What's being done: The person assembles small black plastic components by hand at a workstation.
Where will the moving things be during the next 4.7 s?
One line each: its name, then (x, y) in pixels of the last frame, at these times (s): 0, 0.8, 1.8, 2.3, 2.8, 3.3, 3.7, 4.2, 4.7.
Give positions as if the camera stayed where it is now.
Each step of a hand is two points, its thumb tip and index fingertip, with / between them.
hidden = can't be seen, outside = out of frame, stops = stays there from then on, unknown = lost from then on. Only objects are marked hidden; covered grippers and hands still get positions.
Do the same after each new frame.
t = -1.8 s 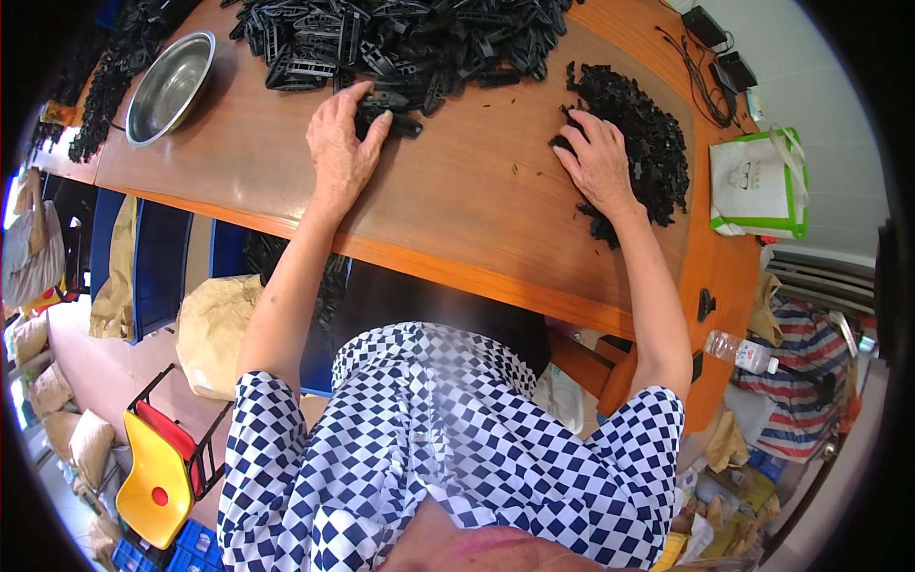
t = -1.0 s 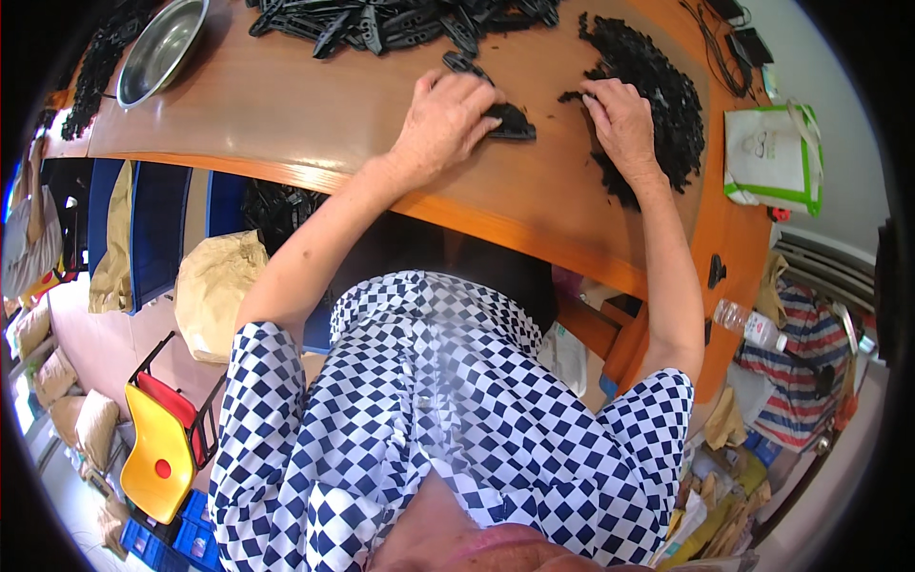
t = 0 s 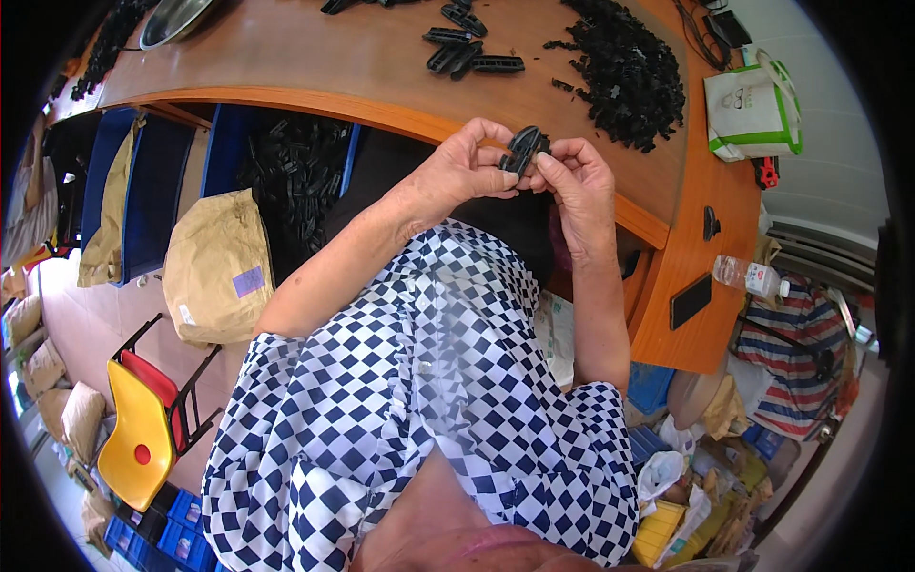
black oblong plastic housing: (523, 152) (496, 146) (497, 144) (518, 141) (504, 96) (488, 54) (457, 120) (456, 136) (454, 149)
black oblong plastic housing: (497, 63) (497, 63) (497, 63) (497, 63) (528, 86) (527, 48) (505, 78) (503, 90) (496, 89)
small black plastic insert: (563, 116) (525, 150) hidden hidden hidden hidden hidden hidden hidden
small black plastic insert: (562, 84) (562, 84) (562, 84) (562, 84) (561, 104) (549, 99) (545, 94) (529, 91) (505, 98)
left hand: (515, 172)/(523, 139) (502, 178)/(489, 126) (506, 173)/(503, 116) (517, 162)/(526, 125) (505, 95)/(510, 76) (503, 58)/(506, 48) (489, 77)/(494, 72) (493, 94)/(494, 82) (490, 105)/(488, 91)
right hand: (543, 157)/(546, 151) (527, 160)/(529, 158) (494, 148)/(486, 126) (518, 144)/(509, 123) (566, 115)/(570, 103) (558, 109)/(562, 96) (551, 111)/(559, 102) (526, 113)/(539, 111) (505, 115)/(514, 114)

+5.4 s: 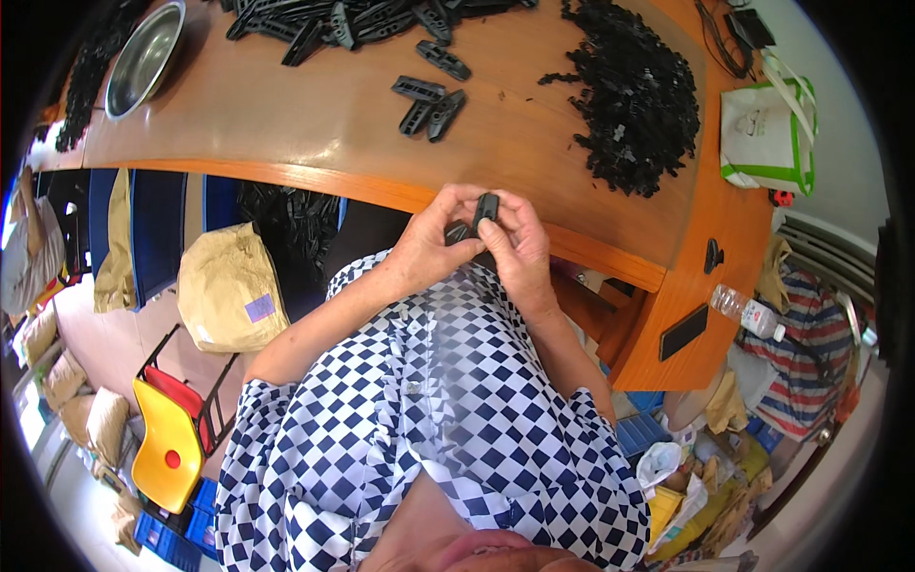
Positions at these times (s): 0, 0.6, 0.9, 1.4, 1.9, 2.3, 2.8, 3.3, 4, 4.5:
black oblong plastic housing: (419, 89) (419, 89) (419, 89) (395, 73) (430, 101) (453, 113) (461, 138) (439, 202) (297, 98) (297, 98)
black oblong plastic housing: (415, 116) (415, 116) (415, 116) (415, 116) (415, 116) (415, 116) (415, 116) (415, 116) (410, 98) (429, 136)
small black plastic insert: hidden hidden hidden (583, 100) (540, 95) (486, 119) hidden hidden hidden hidden
small black plastic insert: hidden hidden hidden hidden (513, 136) (513, 136) (513, 136) (513, 136) (510, 131) (467, 152)
left hand: (484, 244)/(486, 196) (272, 236)/(273, 208) (375, 105)/(389, 78) (388, 94)/(398, 64) (420, 100)/(444, 85) (453, 118)/(470, 96) (474, 163)/(478, 115) (444, 229)/(446, 171) (390, 123)/(400, 91) (421, 164)/(433, 116)
right hand: (482, 225)/(487, 194) (576, 141)/(582, 129) (601, 104)/(598, 99) (596, 95)/(589, 82) (545, 96)/(545, 92) (494, 119)/(491, 117) (480, 144)/(484, 132) (440, 213)/(442, 180) (525, 149)/(528, 144) (488, 172)/(497, 169)

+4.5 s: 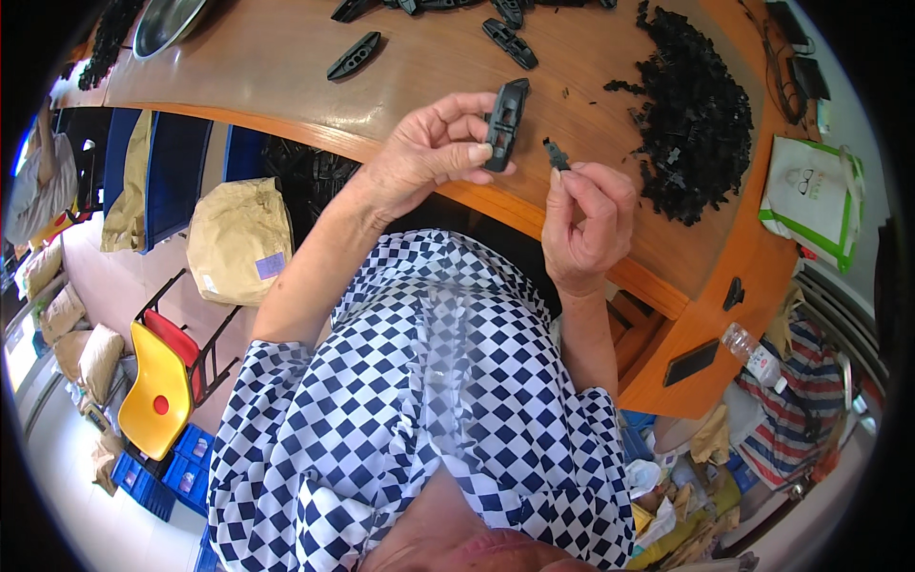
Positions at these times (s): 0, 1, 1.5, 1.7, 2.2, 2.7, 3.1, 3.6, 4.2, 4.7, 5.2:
black oblong plastic housing: (505, 124) (504, 228) (532, 176) (540, 154) (424, 91) (390, 82) stops
black oblong plastic housing: (513, 101) (513, 101) (513, 101) (513, 101) (513, 101) (514, 103) (520, 104) (528, 129) (528, 127) (528, 118) (535, 135)
small black plastic insert: (556, 154) (518, 210) hidden hidden hidden hidden hidden hidden hidden hidden hidden
small black plastic insert: hidden hidden hidden hidden hidden hidden (598, 130) (558, 138) hidden hidden hidden
left hand: (486, 150)/(503, 102) (508, 187)/(538, 191) (516, 197)/(531, 164) (510, 188)/(521, 128) (415, 122)/(423, 94) (497, 107)/(511, 75) (508, 106)/(542, 99) (516, 130)/(546, 112) (538, 156)/(535, 101) (543, 153)/(531, 96) (536, 168)/(540, 100)
right hand: (553, 172)/(567, 173) (543, 209)/(530, 200) (536, 190)/(557, 156) (510, 168)/(518, 128) (624, 141)/(641, 129) (653, 125)/(654, 123) (601, 143)/(602, 134) (573, 140)/(566, 127) (552, 134)/(545, 130) (539, 127)/(544, 128) (530, 144)/(532, 120)

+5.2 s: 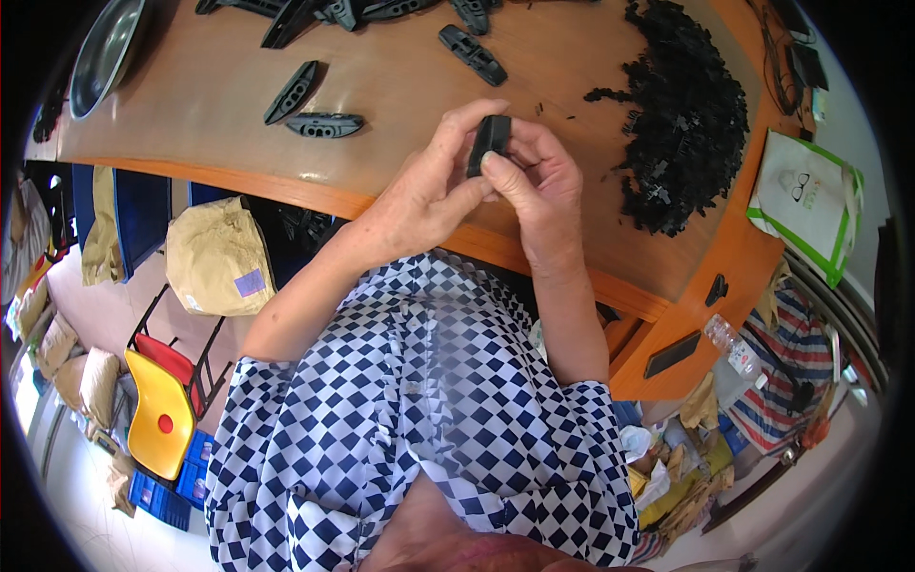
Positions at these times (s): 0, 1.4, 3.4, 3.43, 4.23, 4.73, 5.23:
black oblong plastic housing: (489, 146) (390, 135) stops
black oblong plastic housing: (472, 54) (534, 135) (500, 201) stops
black oblong plastic housing: hidden hidden hidden hidden hidden (553, 83) (553, 101)
small black plastic insert: hidden hidden hidden hidden (611, 146) (590, 125) (588, 130)
left hand: (491, 180)/(494, 104) (540, 161)/(534, 107) (496, 91)/(508, 76) (489, 57)/(500, 43) (469, 1)/outside (556, 93)/(571, 80) (549, 107)/(569, 90)
right hand: (483, 157)/(486, 126) (590, 155)/(584, 149) (615, 107)/(636, 109) (616, 107)/(636, 107) (619, 158)/(625, 141) (598, 132)/(595, 126) (593, 139)/(589, 138)

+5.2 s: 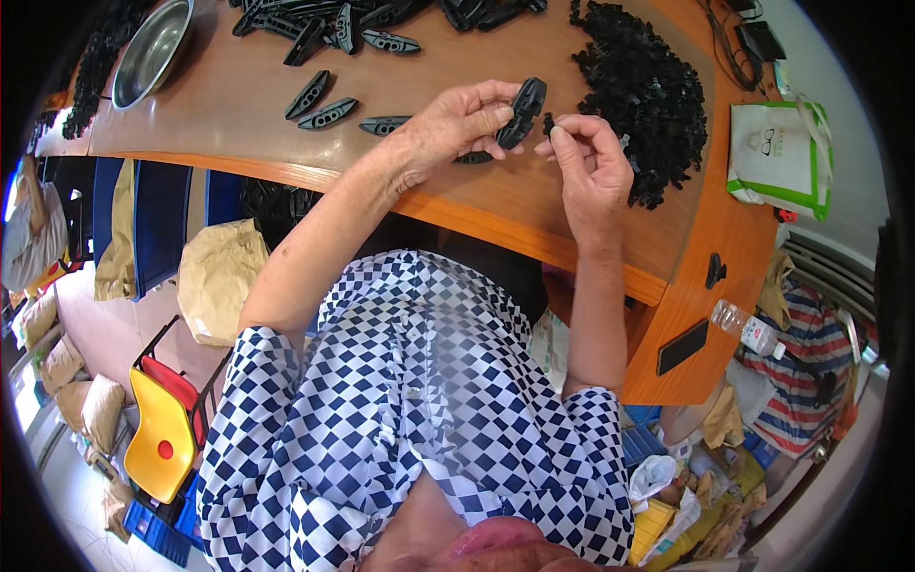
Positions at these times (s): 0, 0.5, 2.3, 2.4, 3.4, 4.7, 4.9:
black oblong plastic housing: (522, 113) (511, 143) (438, 152) stops
black oblong plastic housing: hidden hidden hidden hidden (497, 135) (471, 149) (467, 151)
small black plastic insert: hidden hidden (583, 107) (585, 109) (519, 123) hidden hidden
left hand: (513, 110)/(531, 98) (514, 142)/(532, 130) (375, 61)/(389, 46) (376, 60)/(390, 47) (482, 119)/(502, 104) (483, 192)/(492, 135) (476, 183)/(472, 114)
right hand: (554, 131)/(551, 132) (535, 152)/(540, 149) (597, 122)/(602, 118) (595, 122)/(600, 117) (529, 135)/(533, 127) (498, 163)/(508, 124) (473, 157)/(470, 121)

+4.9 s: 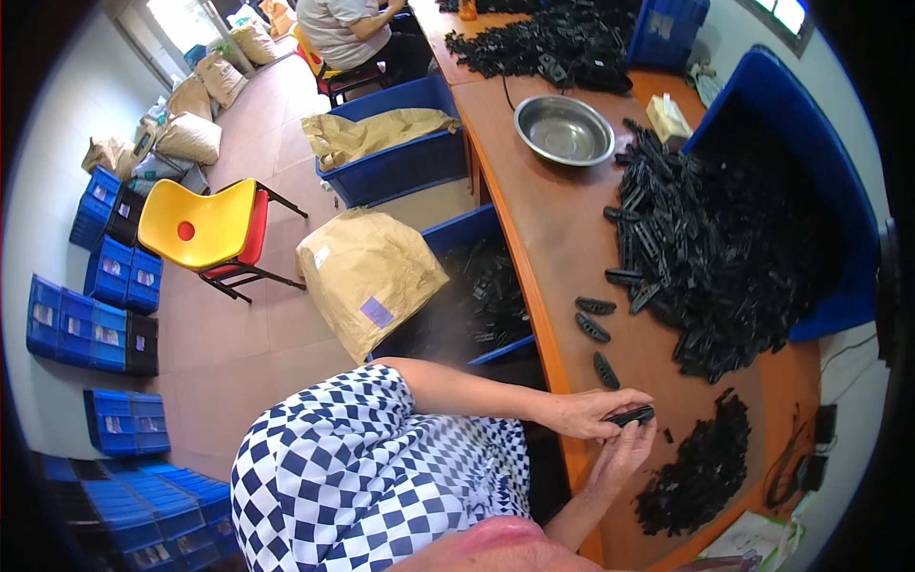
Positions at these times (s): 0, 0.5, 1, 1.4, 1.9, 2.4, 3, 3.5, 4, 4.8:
black oblong plastic housing: (648, 434) (648, 434) (648, 434) (630, 402) hidden hidden hidden hidden hidden hidden
black oblong plastic housing: (641, 413) (641, 413) (641, 413) (627, 389) hidden hidden hidden hidden hidden hidden
black oblong plastic housing: (629, 416) (620, 403) (567, 271) hidden hidden hidden hidden hidden hidden hidden
black oblong plastic housing: hidden hidden hidden hidden hidden (622, 264) (631, 398) (629, 432) (596, 447) (617, 429)
small black plastic insert: (668, 435) (668, 435) (668, 435) (668, 435) (668, 435) (671, 433) (644, 440) (639, 447) hidden hidden
left hand: (619, 435)/(649, 402) (608, 420)/(639, 392) (569, 290)/(572, 275) (595, 319)/(600, 300) (504, 290)/(516, 265) (621, 270)/(632, 256) (630, 387)/(637, 387) (632, 419)/(637, 423) (609, 433)/(611, 445) (607, 439)/(621, 427)
right hand: (630, 422)/(643, 402) (620, 404)/(632, 385) (602, 454)/(641, 440) (577, 405)/(623, 376) (503, 332)/(530, 296) (666, 440)/(678, 434) (635, 455)/(644, 453) (624, 457)/(635, 458) (618, 450)/(621, 448) (610, 439)/(635, 428)

